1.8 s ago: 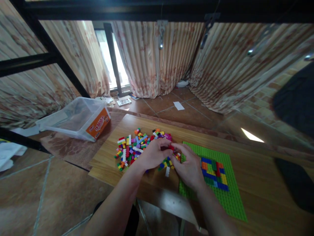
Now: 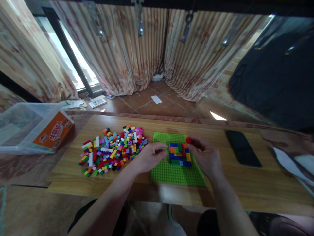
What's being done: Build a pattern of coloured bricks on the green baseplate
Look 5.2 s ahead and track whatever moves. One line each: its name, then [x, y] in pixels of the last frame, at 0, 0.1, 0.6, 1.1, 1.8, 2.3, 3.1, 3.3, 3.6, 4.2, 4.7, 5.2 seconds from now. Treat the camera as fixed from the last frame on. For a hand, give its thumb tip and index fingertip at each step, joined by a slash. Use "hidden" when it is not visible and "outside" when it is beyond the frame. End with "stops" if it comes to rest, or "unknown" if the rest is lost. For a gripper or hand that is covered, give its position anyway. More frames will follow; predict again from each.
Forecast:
red square brick: [188, 140] [190, 141] [184, 152] [182, 153] stops
left hand: [167, 154]/[170, 151] [169, 154]/[172, 153] [169, 153]/[172, 152] [168, 153]/[174, 153] [167, 154]/[172, 153] [168, 154]/[172, 155] [167, 154]/[172, 153] [167, 155]/[172, 155] [167, 156]/[172, 157] [133, 135]/[138, 132] [123, 137]/[127, 134] [120, 139]/[126, 139]
right hand: [189, 144]/[187, 139] [190, 145]/[188, 140] [184, 156]/[182, 150] [179, 157]/[180, 154] [184, 148]/[189, 156] [180, 150]/[188, 159] [179, 152]/[186, 161] [180, 152]/[187, 162] [179, 153]/[187, 162] [159, 149]/[157, 149] [148, 145]/[144, 140] [147, 145]/[145, 143]

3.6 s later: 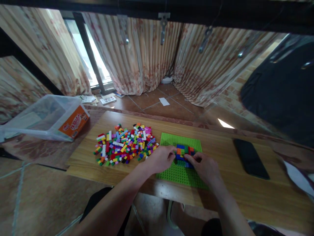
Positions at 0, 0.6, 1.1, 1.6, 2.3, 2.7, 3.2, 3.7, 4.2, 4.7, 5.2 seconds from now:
long light blue brick: hidden [152, 143] [152, 143] [150, 143] [147, 143] [148, 140] [168, 144] [199, 151] [193, 156] stops
left hand: [174, 155]/[178, 157] [144, 132]/[149, 130] [134, 133]/[139, 131] [132, 134]/[137, 135] [136, 136]/[141, 133] [146, 138]/[150, 141] [164, 144]/[166, 143] [172, 152]/[176, 150] [176, 156]/[181, 150] stops
right hand: [185, 154]/[193, 164] [168, 147]/[165, 148] [156, 143]/[152, 138] [155, 144]/[153, 141] [154, 145]/[152, 145] [153, 143]/[153, 144] [171, 146]/[167, 146] [202, 154]/[200, 156] [194, 156]/[192, 158] [194, 153]/[192, 157] [192, 153]/[192, 158]

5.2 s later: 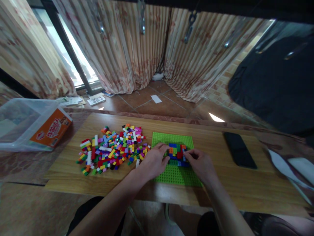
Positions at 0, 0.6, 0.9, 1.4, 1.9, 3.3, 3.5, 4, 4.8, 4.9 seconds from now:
small lilac brick: hidden hidden hidden hidden hidden [139, 141] [143, 140] [164, 145] [187, 151] [188, 151]
left hand: [168, 156]/[171, 150] [167, 157]/[171, 149] [168, 158]/[171, 150] [142, 141]/[148, 136] [122, 139]/[130, 134] [139, 140]/[143, 137] [143, 141]/[146, 138] [150, 144]/[152, 139] stops
right hand: [184, 151]/[184, 156] [183, 155]/[186, 158] [183, 156]/[186, 159] [185, 144]/[186, 150] [151, 146]/[149, 147] [136, 145]/[134, 140] [142, 143]/[139, 138] [188, 138]/[187, 136] [188, 146]/[186, 148] [190, 146]/[187, 148]

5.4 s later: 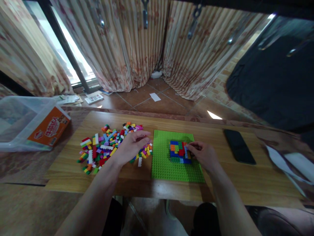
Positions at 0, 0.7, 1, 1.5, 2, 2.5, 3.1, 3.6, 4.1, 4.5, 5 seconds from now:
small yellow brick: hidden hidden hidden hidden [144, 153] [143, 150] [191, 139] [187, 143] [187, 144] [187, 146] hidden
left hand: [152, 140]/[152, 136] [152, 139]/[151, 135] [143, 132]/[142, 128] [137, 135]/[139, 133] [136, 136]/[140, 134] [137, 136]/[140, 134] [139, 135]/[142, 135] stops
right hand: [185, 145]/[187, 147] [188, 142]/[189, 149] [198, 134]/[194, 139] [153, 151]/[149, 149] [146, 152]/[144, 151] [146, 150]/[144, 152] [191, 140]/[191, 139] [188, 142]/[187, 142] [186, 141]/[186, 144] [188, 143]/[185, 144] [181, 150]/[184, 136]

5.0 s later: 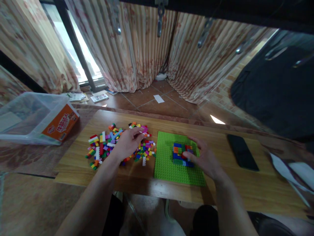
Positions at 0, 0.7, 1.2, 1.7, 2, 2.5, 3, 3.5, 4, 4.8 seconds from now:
small lilac brick: hidden hidden hidden hidden hidden [147, 138] [146, 138] [149, 141] [195, 143] [181, 150]
left hand: [146, 135]/[147, 136] [137, 133]/[140, 132] [133, 133]/[137, 130] [132, 134]/[136, 131] [133, 135]/[138, 132] [140, 139]/[144, 134] [139, 138]/[143, 134] [150, 140]/[151, 133] [161, 147]/[162, 142] [168, 150]/[170, 145]
right hand: [185, 152]/[188, 139] [179, 160]/[176, 141] [161, 146]/[157, 139] [146, 143]/[144, 142] [145, 142]/[144, 142] [149, 140]/[147, 139] [148, 138]/[145, 136] [149, 143]/[144, 140] [195, 144]/[193, 142] [183, 152]/[181, 149]

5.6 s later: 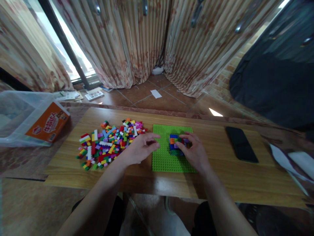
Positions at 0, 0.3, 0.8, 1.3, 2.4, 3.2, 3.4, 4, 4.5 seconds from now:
small dark blue brick: hidden hidden hidden hidden hidden [129, 155] [128, 153] [140, 143] [149, 139]
left hand: [161, 145]/[164, 140] [161, 146]/[163, 139] [160, 146]/[162, 139] [158, 144]/[161, 137] [128, 122]/[128, 119] [114, 122]/[115, 118] [115, 123]/[116, 119] [140, 142]/[145, 143] [149, 143]/[150, 142]
right hand: [177, 142]/[179, 138] [177, 143]/[176, 144] [176, 141]/[179, 134] [175, 142]/[179, 132] [145, 163]/[142, 158] [132, 157]/[131, 155] [131, 155]/[130, 155] [141, 145]/[140, 146] [150, 143]/[149, 139]

